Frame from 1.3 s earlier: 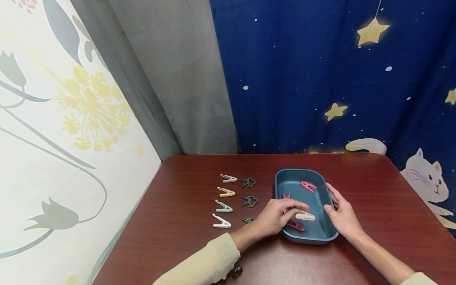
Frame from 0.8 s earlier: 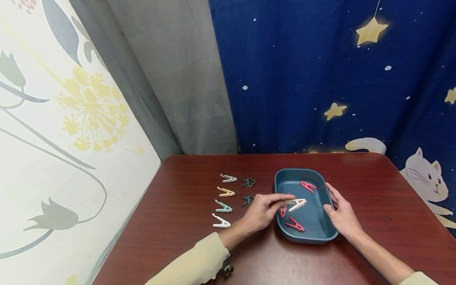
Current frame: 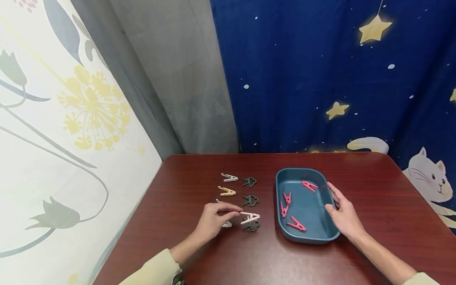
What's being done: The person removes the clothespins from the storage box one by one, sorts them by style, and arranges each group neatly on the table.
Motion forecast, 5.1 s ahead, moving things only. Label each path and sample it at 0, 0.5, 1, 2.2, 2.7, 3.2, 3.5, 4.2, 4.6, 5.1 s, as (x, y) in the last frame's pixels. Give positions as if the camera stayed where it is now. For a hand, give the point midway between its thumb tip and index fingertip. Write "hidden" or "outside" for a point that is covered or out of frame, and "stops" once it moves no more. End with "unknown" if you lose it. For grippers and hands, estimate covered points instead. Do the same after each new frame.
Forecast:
beige clothespin: (250, 218) (233, 232) (223, 242) (219, 240) stops
red clothespin: (310, 186) (310, 186) (310, 186) (310, 186) (310, 186) (310, 186) (310, 186) (313, 187) (314, 190) (318, 192)
left hand: (237, 213) (218, 229) (209, 237) (219, 179) (264, 156) (300, 161) (308, 172) (310, 185) (313, 189) (313, 189)

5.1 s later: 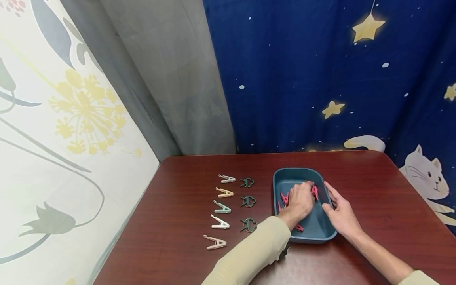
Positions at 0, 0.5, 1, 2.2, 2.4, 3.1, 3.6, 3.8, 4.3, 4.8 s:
red clothespin: (315, 192) (315, 188) (306, 173) (216, 174) (213, 179) (211, 185) stops
left hand: (310, 189) (310, 185) (299, 171) (208, 171) (205, 175) (204, 181) (198, 169) (198, 163) (225, 144) (266, 150)

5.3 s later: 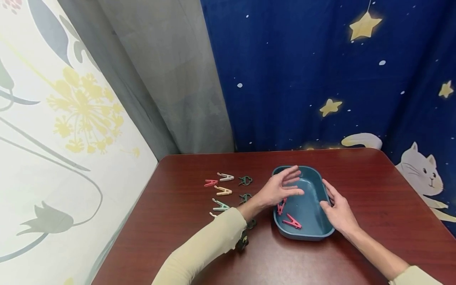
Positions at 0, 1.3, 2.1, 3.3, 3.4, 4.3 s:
red clothespin: (292, 222) (293, 224) (303, 221) (274, 172) (264, 168) (207, 184)
left hand: (298, 180) (297, 223) (303, 219) (267, 169) (257, 165) (196, 182)

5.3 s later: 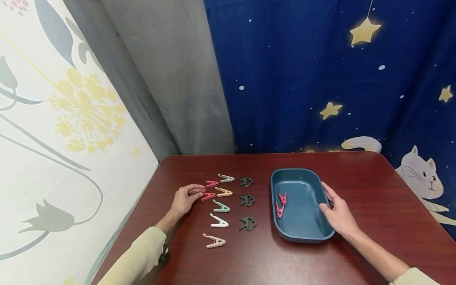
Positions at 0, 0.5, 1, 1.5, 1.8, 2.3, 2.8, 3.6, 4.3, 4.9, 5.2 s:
red clothespin: (283, 199) (283, 199) (283, 199) (283, 199) (283, 199) (283, 199) hidden hidden (297, 207) (303, 200) (307, 197)
left hand: (199, 192) (194, 182) (201, 155) (244, 152) (268, 161) (283, 174) (287, 182) (289, 189) (295, 202) (303, 198) (306, 195)

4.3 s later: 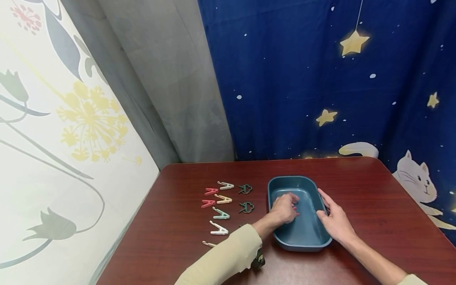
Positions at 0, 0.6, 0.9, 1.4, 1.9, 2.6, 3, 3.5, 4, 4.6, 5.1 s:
red clothespin: (296, 211) (301, 205) (304, 202) (307, 207) (307, 203) (274, 184) (251, 179) (226, 183) (209, 198) (205, 212) (205, 216)
left hand: (294, 206) (301, 202) (304, 200) (304, 201) (300, 198) (265, 182) (242, 178) (218, 186) (201, 200) (195, 215) (195, 218)

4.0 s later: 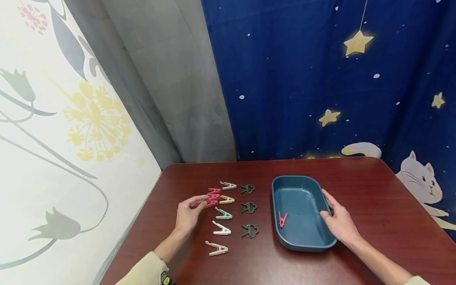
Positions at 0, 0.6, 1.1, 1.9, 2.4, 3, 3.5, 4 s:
red clothespin: (212, 197) (208, 211) (208, 215) stops
left hand: (203, 200) (198, 215) (197, 217) (195, 208) (248, 181) (286, 194) (292, 203) (287, 216)

